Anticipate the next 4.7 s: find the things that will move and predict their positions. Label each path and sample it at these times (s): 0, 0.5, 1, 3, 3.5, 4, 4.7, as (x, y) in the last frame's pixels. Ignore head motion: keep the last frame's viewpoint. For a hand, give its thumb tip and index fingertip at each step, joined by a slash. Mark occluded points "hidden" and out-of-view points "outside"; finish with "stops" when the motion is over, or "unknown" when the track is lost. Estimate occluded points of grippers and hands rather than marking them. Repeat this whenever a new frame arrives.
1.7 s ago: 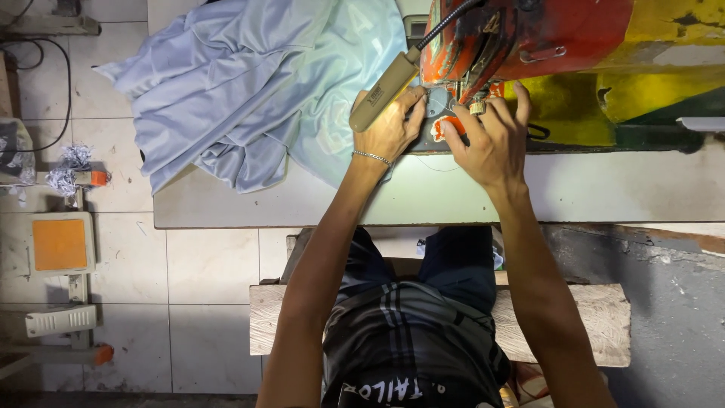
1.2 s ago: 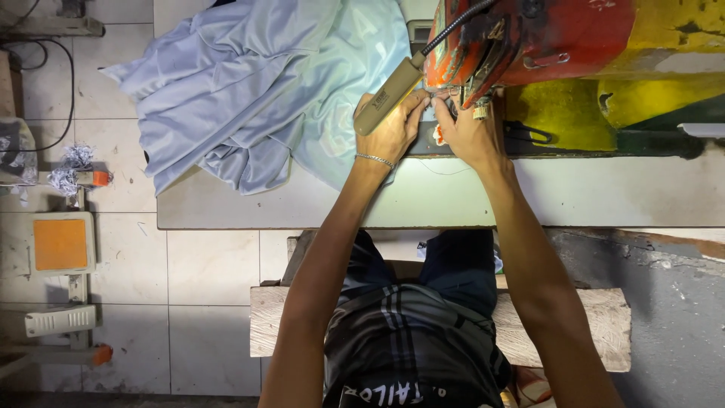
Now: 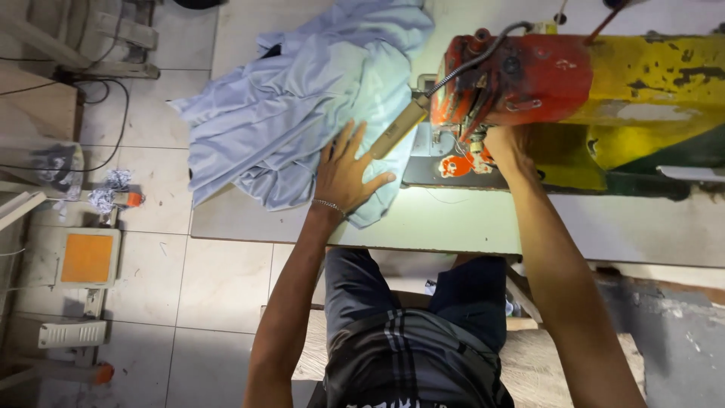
light blue garment with dark inside: (312, 119) (299, 85) (297, 66) outside outside outside (684, 128)
left hand: (391, 173)/(376, 150) (299, 74)/(270, 45) (267, 69)/(243, 69) (569, 262)/(579, 215) (597, 257)/(591, 177) (641, 240)/(630, 177) (351, 147)/(327, 107)
right hand: (473, 129)/(482, 128) (478, 155)/(495, 144) (475, 159)/(491, 148) outside outside (667, 42)/(705, 4) (638, 81)/outside

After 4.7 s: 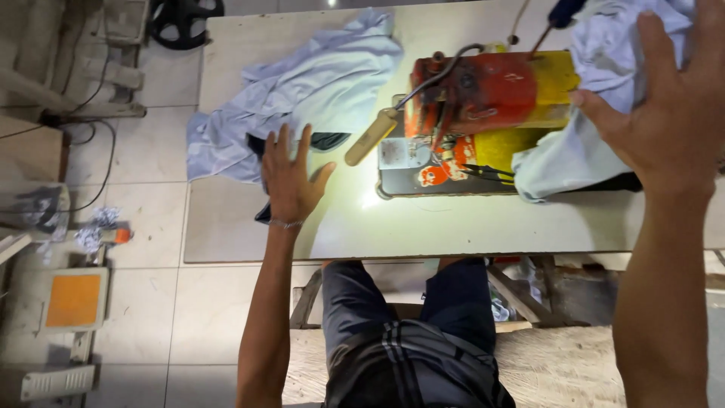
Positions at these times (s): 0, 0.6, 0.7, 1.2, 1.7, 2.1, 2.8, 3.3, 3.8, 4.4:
light blue garment with dark inside: (600, 119) (580, 129) stops
light blue garment with dark inside: (266, 142) (266, 143) (253, 146) (142, 87) (216, 205) (308, 366) (294, 365) stops
light blue garment with dark inside: (334, 68) (334, 68) (334, 68) (334, 68) (334, 68) (334, 68) (314, 190) (249, 107) (288, 149) (282, 174)
left hand: (334, 164)/(309, 129) (310, 174)/(314, 169) (294, 160)/(301, 152) outside (158, 287)/(198, 238) (310, 391)/(305, 380) (301, 137)/(298, 112) (312, 223)/(315, 205) (316, 193)/(322, 181) (223, 163)/(228, 165)
right hand: (580, 86)/(645, 21) (505, 175)/(530, 153) (495, 176)/(513, 164) (387, 202)/(394, 200) (386, 196)/(394, 189) (382, 188)/(386, 183) (352, 217)/(353, 198) (402, 195)/(397, 192) (460, 174)/(461, 174) (350, 192)/(352, 184)

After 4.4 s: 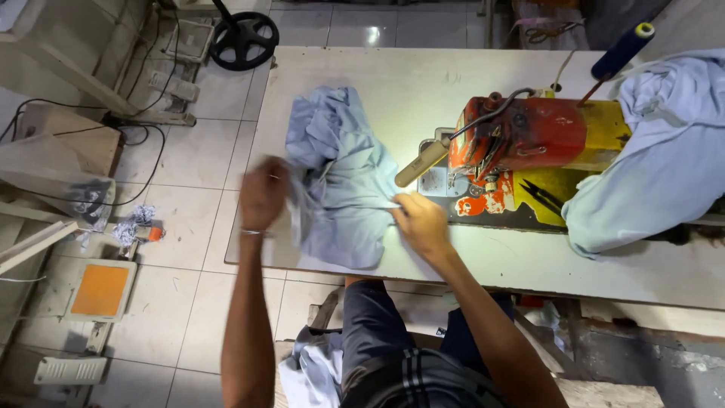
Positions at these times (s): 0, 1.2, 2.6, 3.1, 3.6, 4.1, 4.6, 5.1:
light blue garment with dark inside: (340, 181) (331, 192) (335, 301) (431, 270) (450, 242) (464, 228) stops
left hand: (277, 169)/(280, 171) (285, 130)/(282, 128) (94, 151)/(117, 161) (342, 195)/(334, 201) (456, 254)/(461, 221) (448, 207)/(440, 180) (453, 203)/(443, 191) (457, 236)/(462, 216)
right hand: (391, 209)/(394, 202) (430, 222)/(426, 217) (612, 269)/(604, 254) (529, 217)/(531, 216) (480, 211)/(475, 205) (454, 234)/(462, 197) (449, 242)/(460, 197) (455, 236)/(460, 200)

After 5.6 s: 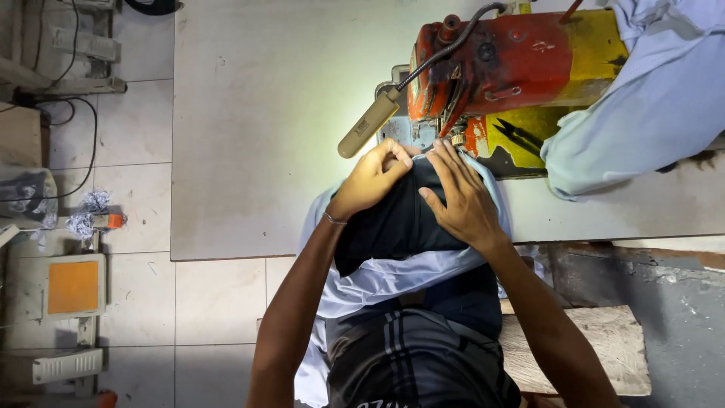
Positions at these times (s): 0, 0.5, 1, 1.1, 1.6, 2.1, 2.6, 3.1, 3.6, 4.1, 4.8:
light blue garment with dark inside: (399, 232) (401, 229) (397, 225) (396, 228) (346, 186) (336, 189) (327, 204) (310, 237) (325, 266) (356, 271) (379, 246)
left hand: (410, 161)/(407, 160) (406, 164)/(397, 137) (420, 215)/(419, 189) (393, 213)/(391, 180) (328, 176)/(304, 142) (228, 129)/(228, 129) (181, 235)/(196, 215) (268, 184)/(284, 154) (144, 356)/(165, 303) (107, 193)/(122, 224) (289, 204)/(317, 195)
right hand: (422, 188)/(428, 153) (412, 200)/(416, 163) (420, 205)/(419, 172) (417, 213)/(417, 179) (407, 215)/(404, 188) (431, 191)/(439, 175) (417, 233)/(421, 230) (279, 181)/(282, 161) (519, 233)/(517, 224) (607, 220)/(594, 183) (496, 223)/(493, 199)

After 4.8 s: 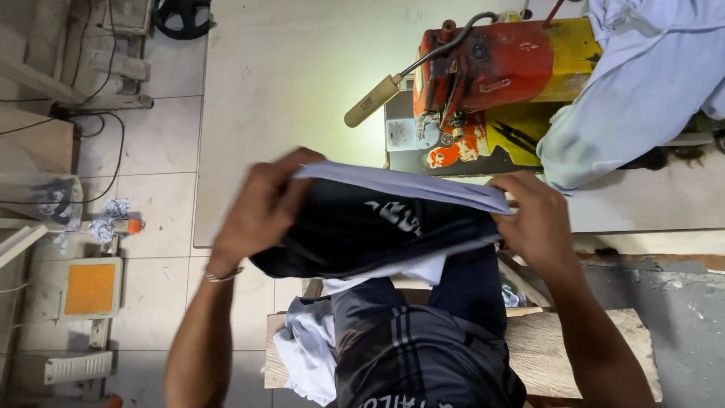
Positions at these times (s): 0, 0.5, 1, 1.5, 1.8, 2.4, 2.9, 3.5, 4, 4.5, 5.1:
light blue garment with dark inside: (385, 221) (343, 218) (442, 240) (328, 217) (404, 302) (409, 249) (412, 211) (421, 210) stops
beige gooseneck lamp: (372, 101) (372, 101) (372, 101) (372, 101) (372, 101) (372, 101) (387, 110) (380, 112) stops
left hand: (306, 174)/(331, 166) (36, 204)/(69, 191) (369, 205)/(389, 190) outside/(27, 128) (293, 254)/(315, 235) (316, 173)/(319, 180) (393, 133)/(375, 81) (420, 195)/(429, 163) (424, 201)/(420, 161) (426, 197)/(416, 148) (420, 157)/(418, 149)
right hand: (494, 207)/(490, 183) (664, 185)/(661, 158) (510, 196)/(498, 168) (612, 173)/(631, 148) (470, 304)/(469, 214) (483, 165)/(494, 169) (452, 140)/(460, 143) (495, 137)/(497, 130) (436, 183)/(429, 171) (428, 181)/(426, 164) (469, 140)/(469, 134)

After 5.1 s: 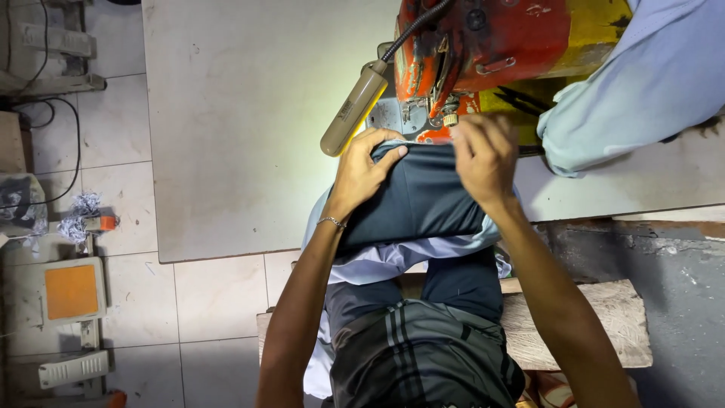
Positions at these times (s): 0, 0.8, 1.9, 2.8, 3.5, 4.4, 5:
light blue garment with dark inside: (408, 206) (400, 216) (389, 220) (387, 224) stops
black thread snips: (521, 101) (439, 153) (425, 176) (417, 171) (433, 175) (414, 176) (414, 177)
left hand: (406, 149)/(404, 139) (392, 149)/(391, 138) (401, 172)/(392, 149) (399, 177)/(396, 151) stops
right hand: (461, 125)/(461, 118) (431, 152)/(428, 141) (410, 180)/(416, 165) (408, 184)/(407, 170) (418, 176)/(420, 167) (402, 177)/(404, 167) (403, 180)/(407, 167)

